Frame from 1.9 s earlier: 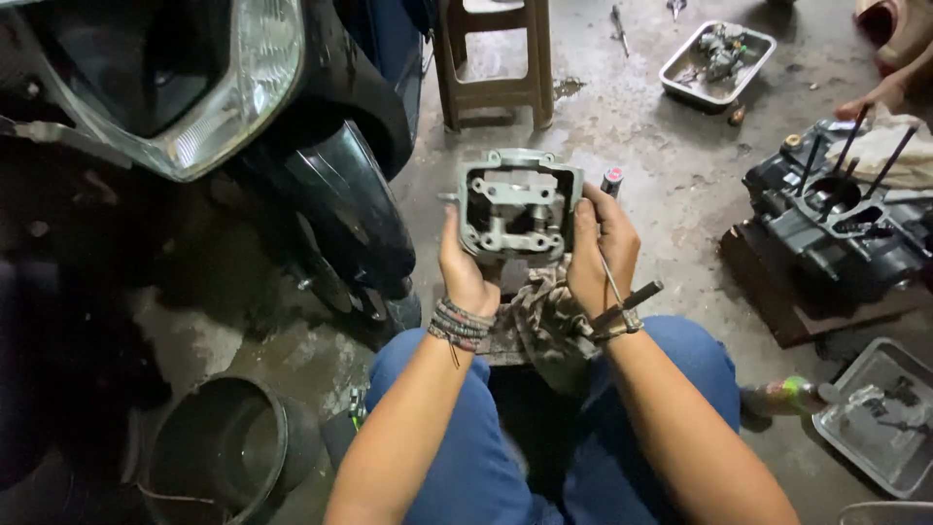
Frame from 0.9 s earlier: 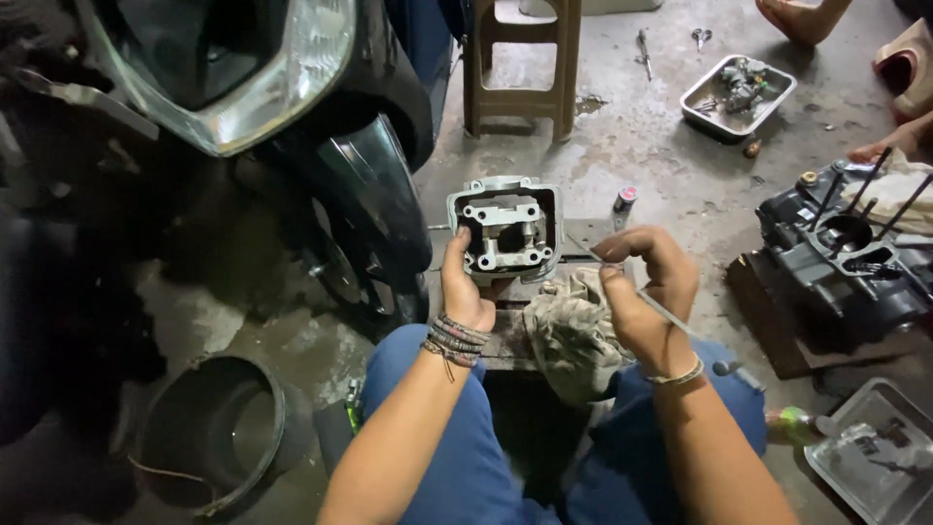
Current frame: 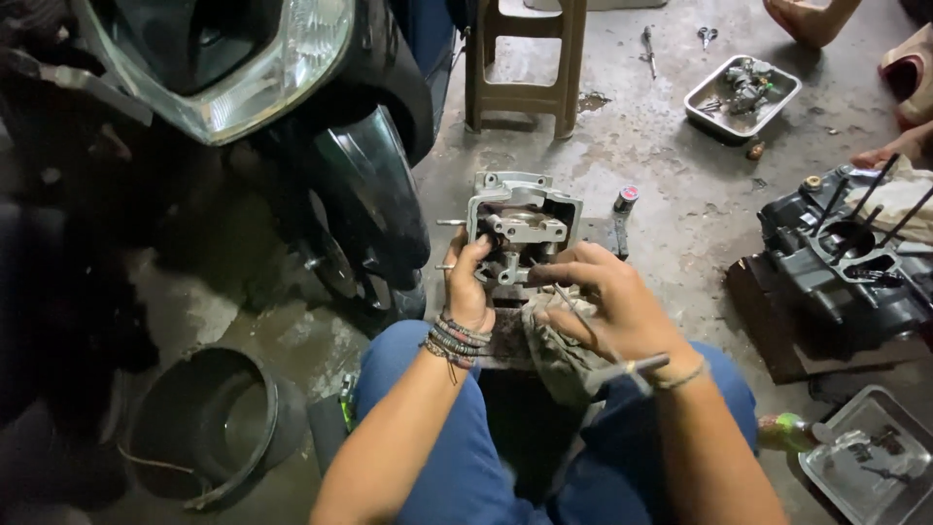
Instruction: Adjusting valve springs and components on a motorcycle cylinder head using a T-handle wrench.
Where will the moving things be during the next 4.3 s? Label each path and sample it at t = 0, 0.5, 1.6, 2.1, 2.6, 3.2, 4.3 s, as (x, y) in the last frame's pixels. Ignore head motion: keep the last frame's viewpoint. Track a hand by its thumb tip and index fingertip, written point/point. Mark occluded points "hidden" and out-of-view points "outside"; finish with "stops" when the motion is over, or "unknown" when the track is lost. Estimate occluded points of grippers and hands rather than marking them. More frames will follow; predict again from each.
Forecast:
silver motorcycle cylinder head: (522, 232) (520, 228) (520, 232) (518, 249) (508, 250) (496, 258) (499, 252)
metal T-handle wrench: (595, 335) (591, 317) (596, 296) (588, 298) (571, 324) (568, 317) (573, 324)
left hand: (484, 239)/(474, 220) (490, 242)/(471, 216) (508, 236)/(475, 214) (505, 259)/(492, 232) (488, 267)/(471, 244) (476, 277)/(467, 264) (479, 272)/(470, 248)
right hand: (542, 309)/(536, 276) (548, 272)/(537, 253) (565, 269)/(555, 263) (558, 281)/(551, 277) (539, 292)/(529, 285) (532, 297)/(525, 291) (543, 293)/(528, 290)

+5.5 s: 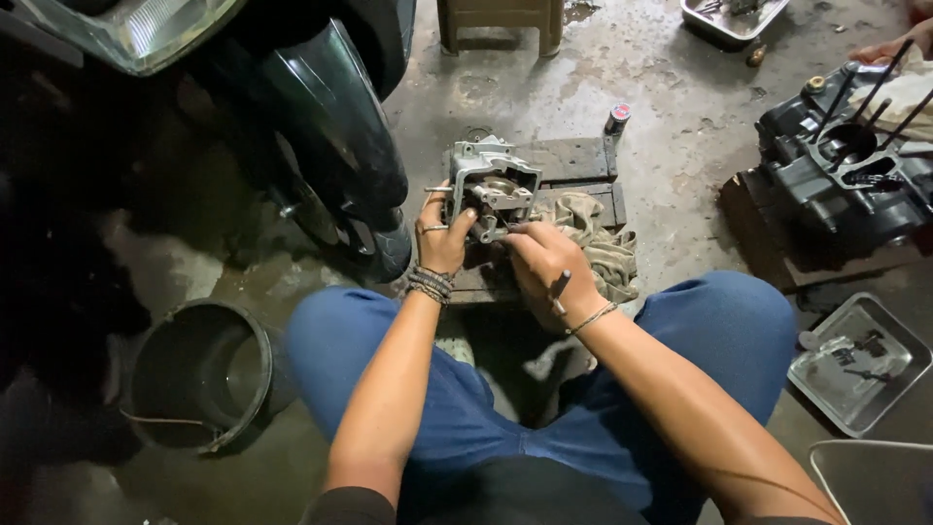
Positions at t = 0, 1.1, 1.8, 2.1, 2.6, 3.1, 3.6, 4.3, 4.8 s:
metal T-handle wrench: (550, 283) (556, 277) (549, 281) (572, 258) (561, 254) (548, 260) (563, 252) (544, 274) (554, 257)
left hand: (476, 210)/(452, 180) (475, 213)/(452, 182) (482, 221)/(457, 183) (473, 219)/(455, 186) (470, 216)/(458, 185) (461, 222)/(450, 191) (473, 222)/(461, 189) (479, 216)/(462, 183) (480, 215)/(463, 184)
right hand: (514, 244)/(504, 238) (524, 245)/(519, 237) (521, 258)/(516, 247) (530, 240)/(522, 237) (524, 239)/(515, 235) (509, 241)/(501, 236) (526, 240)/(523, 232) (518, 246)/(512, 239) (521, 239)/(520, 235)

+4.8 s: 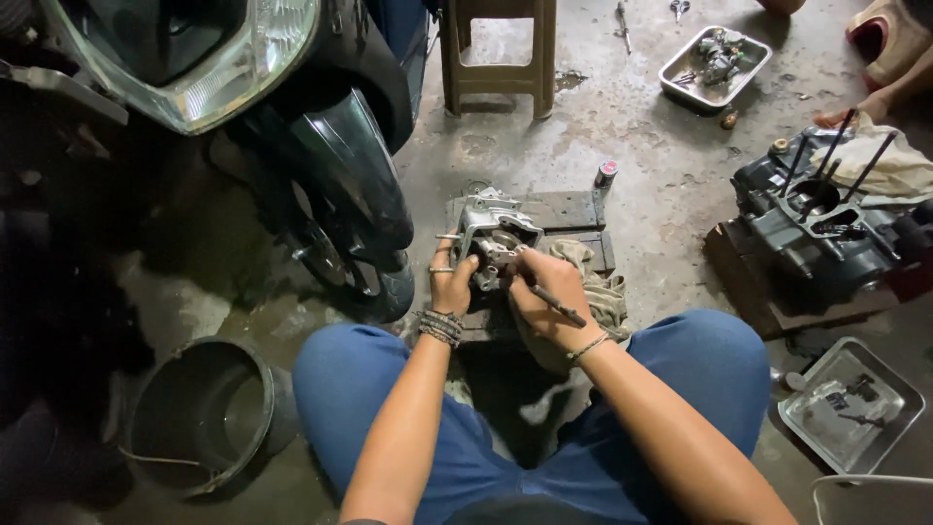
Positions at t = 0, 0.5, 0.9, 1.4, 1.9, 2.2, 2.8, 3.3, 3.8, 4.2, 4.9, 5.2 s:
metal T-handle wrench: (548, 296) (548, 299) (554, 298) (553, 296) (561, 291) (564, 293) (542, 302) (539, 302) (537, 299) (540, 297) (527, 306) (543, 303)
left hand: (478, 259)/(462, 231) (477, 257)/(461, 230) (477, 260)/(463, 233) (478, 259)/(468, 235) (472, 256)/(459, 231) (456, 259)/(448, 240) (457, 262)/(455, 239) (453, 241)/(446, 233) stops
right hand: (518, 280)/(516, 276) (515, 282)/(511, 276) (520, 281)/(520, 274) (518, 279)/(514, 273) (524, 272)/(520, 266) (527, 274)/(525, 269) (509, 281)/(504, 275) (500, 285)/(500, 278) (504, 280)/(504, 274) (500, 277)/(505, 271) (496, 285)/(502, 279) (511, 279)/(514, 274)

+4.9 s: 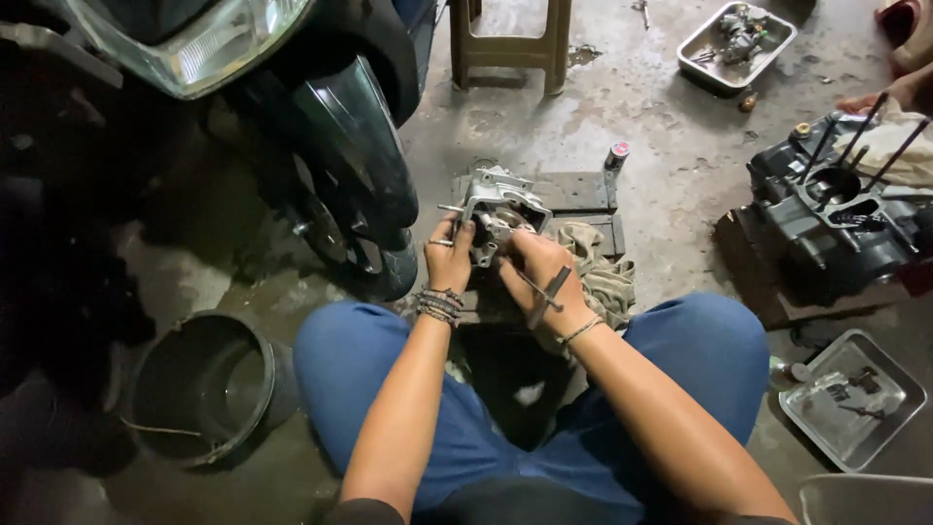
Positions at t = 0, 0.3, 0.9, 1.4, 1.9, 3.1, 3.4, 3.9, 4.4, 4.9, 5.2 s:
metal T-handle wrench: (535, 287) (551, 285) (547, 287) (545, 286) (565, 290) (551, 288) (553, 286) (536, 285) (560, 275) (566, 282) (559, 283)
left hand: (470, 221)/(461, 212) (464, 220)/(462, 211) (460, 219)/(461, 215) (476, 220)/(470, 209) (475, 219)/(470, 208) (465, 215)/(471, 217) (459, 215)/(467, 218) (449, 213)/(461, 228) (440, 218)/(457, 232) (472, 217)/(466, 215) (476, 219)/(469, 217)
right hand: (503, 265)/(510, 259) (520, 259)/(523, 254) (515, 263)/(521, 258) (519, 262)/(516, 256) (533, 265)/(530, 258) (513, 261)/(513, 255) (517, 259)/(515, 253) (502, 257)/(501, 247) (520, 248)/(523, 239) (525, 254)/(526, 245) (527, 253)/(524, 246)

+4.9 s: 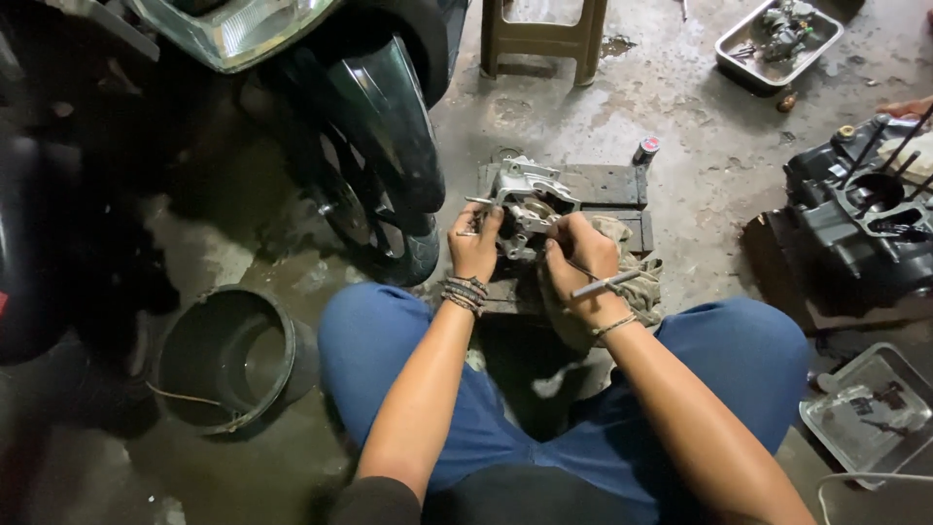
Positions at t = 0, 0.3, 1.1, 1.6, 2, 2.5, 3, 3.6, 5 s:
silver motorcycle cylinder head: (532, 207) (531, 205) (524, 206) (507, 204) (505, 205) (515, 207) (513, 204) (527, 205) (527, 205)
metal T-handle wrench: (590, 276) (583, 276) (563, 281) (591, 267) (586, 272) (559, 272) (555, 271) (587, 264) (574, 268)
left hand: (498, 206)/(491, 203) (502, 207)/(494, 205) (489, 206)/(488, 209) (465, 197)/(475, 208) (462, 206)/(463, 207) (472, 206)/(481, 215) (472, 205)/(473, 210) (477, 200)/(485, 203) (489, 208)/(489, 207)
right hand: (550, 245)/(552, 236) (553, 245)/(549, 237) (530, 247)/(528, 239) (541, 243)/(546, 239) (551, 247)/(535, 245) (531, 248)/(521, 245) (526, 251)/(518, 244) (548, 240)/(539, 236) (543, 252)/(534, 248)

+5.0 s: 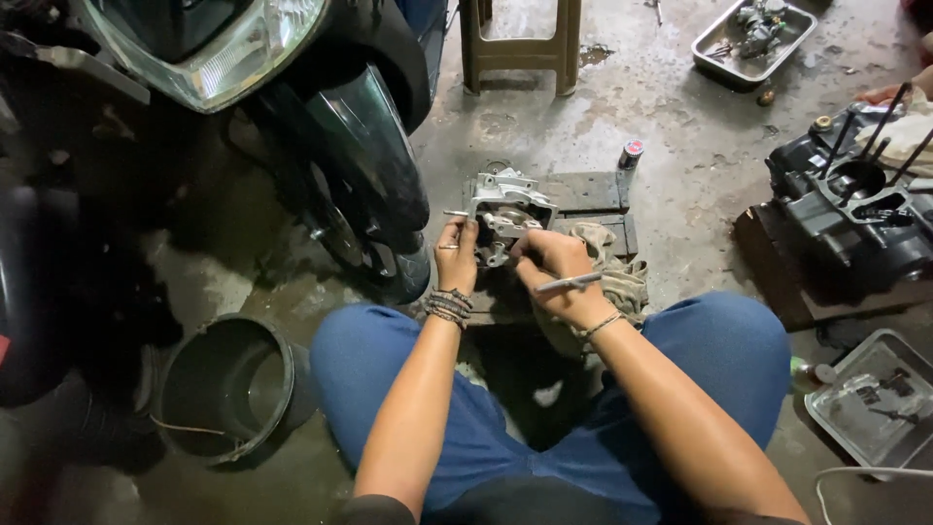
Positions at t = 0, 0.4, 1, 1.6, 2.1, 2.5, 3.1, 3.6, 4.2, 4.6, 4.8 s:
metal T-handle wrench: (555, 276) (564, 267) (568, 270) (574, 272) (578, 271) (580, 272) (569, 285) (574, 285) (555, 294) (568, 291) (567, 296)
right hand: (525, 261)/(515, 258) (531, 253)/(523, 249) (533, 257)/(523, 255) (532, 257)/(526, 252) (543, 255)/(535, 250) (542, 255)/(533, 253) (536, 263)/(530, 263) (535, 265)/(528, 262) (530, 278)/(527, 272) stops

